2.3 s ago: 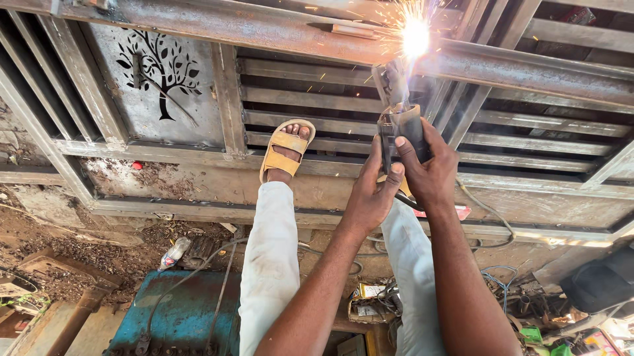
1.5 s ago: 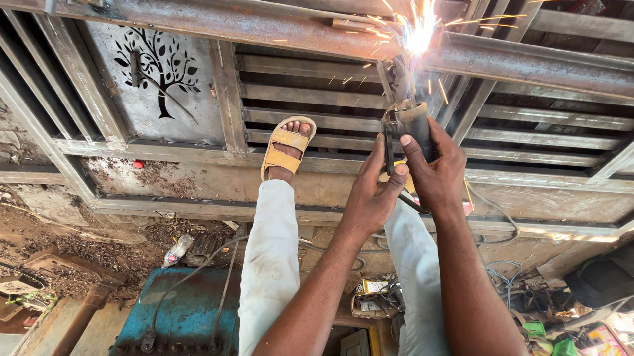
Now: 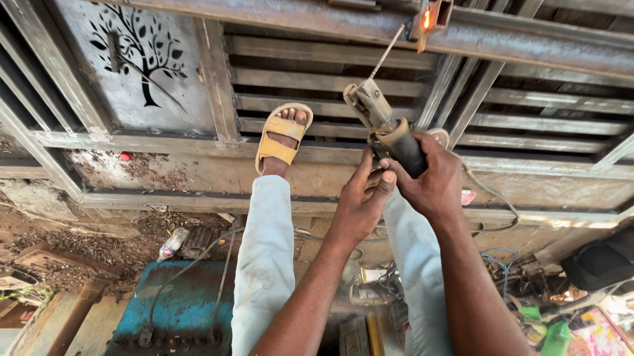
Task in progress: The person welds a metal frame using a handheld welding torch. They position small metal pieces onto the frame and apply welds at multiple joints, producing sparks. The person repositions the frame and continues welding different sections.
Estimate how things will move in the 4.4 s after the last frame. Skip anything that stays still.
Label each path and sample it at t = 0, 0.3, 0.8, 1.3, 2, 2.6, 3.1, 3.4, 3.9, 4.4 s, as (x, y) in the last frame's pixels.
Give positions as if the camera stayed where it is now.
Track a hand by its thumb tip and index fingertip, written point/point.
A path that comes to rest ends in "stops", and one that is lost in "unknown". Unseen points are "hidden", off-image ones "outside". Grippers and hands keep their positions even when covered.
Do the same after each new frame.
welding electrode holder with rod and cable: (388, 129) (428, 151) (431, 146) (421, 142) (420, 142) (403, 156) (332, 131) (351, 114) (358, 99) (359, 97)
left hand: (393, 174)/(373, 141) (408, 195)/(386, 156) (426, 198)/(397, 154) (423, 193)/(393, 153) (426, 193)/(392, 152) (407, 184)/(380, 149) (334, 166)/(310, 151) (310, 168)/(302, 152) (277, 160)/(279, 147) (273, 157)/(275, 143)
right hand: (382, 162)/(409, 136) (384, 182)/(420, 154) (399, 162)/(396, 152) (393, 156)/(385, 146) (392, 155)/(381, 146) (369, 169)/(386, 156) (345, 169)/(357, 124) (355, 147)/(373, 107) (355, 129)/(376, 92) (359, 131)/(377, 92)

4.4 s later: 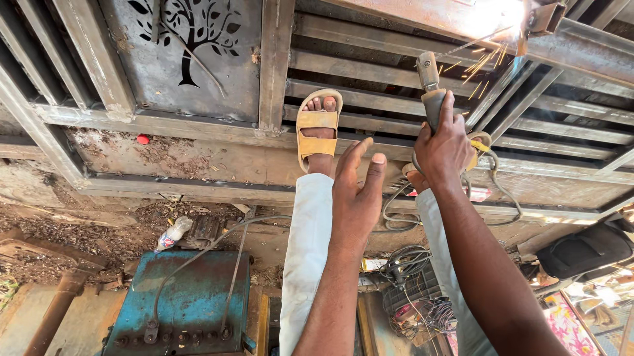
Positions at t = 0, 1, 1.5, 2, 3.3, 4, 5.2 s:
welding electrode holder with rod and cable: (433, 94) (429, 94) (428, 92) (418, 98) (575, 185) (599, 177) (598, 173)
left hand: (382, 156)/(368, 140) (383, 158)/(370, 141) (387, 159)/(373, 142) (388, 159)/(375, 138) (409, 7)/outside (407, 3)/outside unknown
right hand: (427, 129)/(455, 91) (421, 125)/(450, 90) (421, 126)/(450, 90) (406, 132)/(432, 97) (548, 202)/(550, 186) (567, 197)/(566, 180) (555, 187)/(562, 175)

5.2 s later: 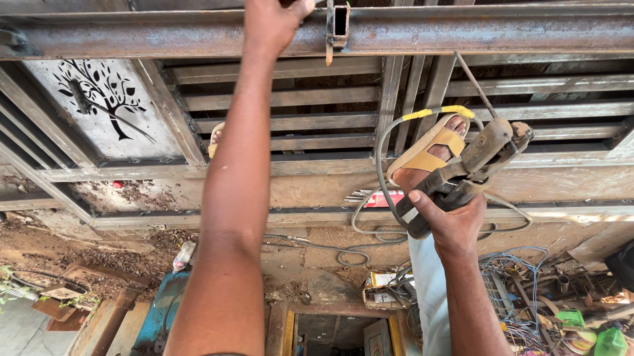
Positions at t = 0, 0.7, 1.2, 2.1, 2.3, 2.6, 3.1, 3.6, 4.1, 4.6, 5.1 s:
welding electrode holder with rod and cable: (466, 173) (452, 166) (414, 119) (391, 115) (392, 113) (391, 113) (416, 119) (355, 141) (312, 119) (311, 107) (312, 103)
right hand: (415, 195)/(432, 179) (405, 190)/(455, 153) (388, 139)/(407, 119) (371, 133)/(382, 115) (372, 132)/(383, 112) (374, 130)/(384, 108) (385, 141)/(403, 122) (327, 170)/(361, 141) (301, 141)/(326, 123) (304, 127)/(322, 110) (305, 124)/(322, 104)

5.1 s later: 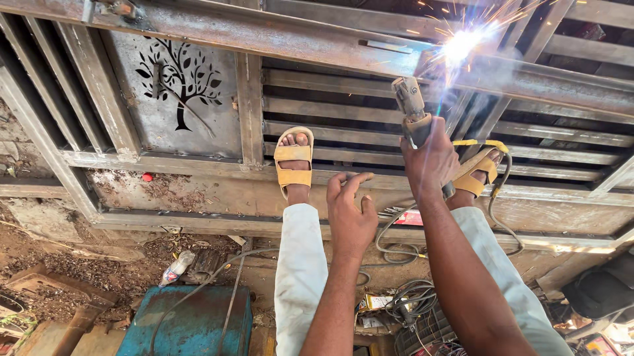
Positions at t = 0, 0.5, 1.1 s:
welding electrode holder with rod and cable: (417, 121) (421, 123) (606, 82)
left hand: (366, 201)/(369, 175) (370, 197)/(369, 175) (388, 190)/(384, 171)
right hand: (403, 138)/(428, 123) (400, 143)/(434, 128) (598, 79)/(601, 66)

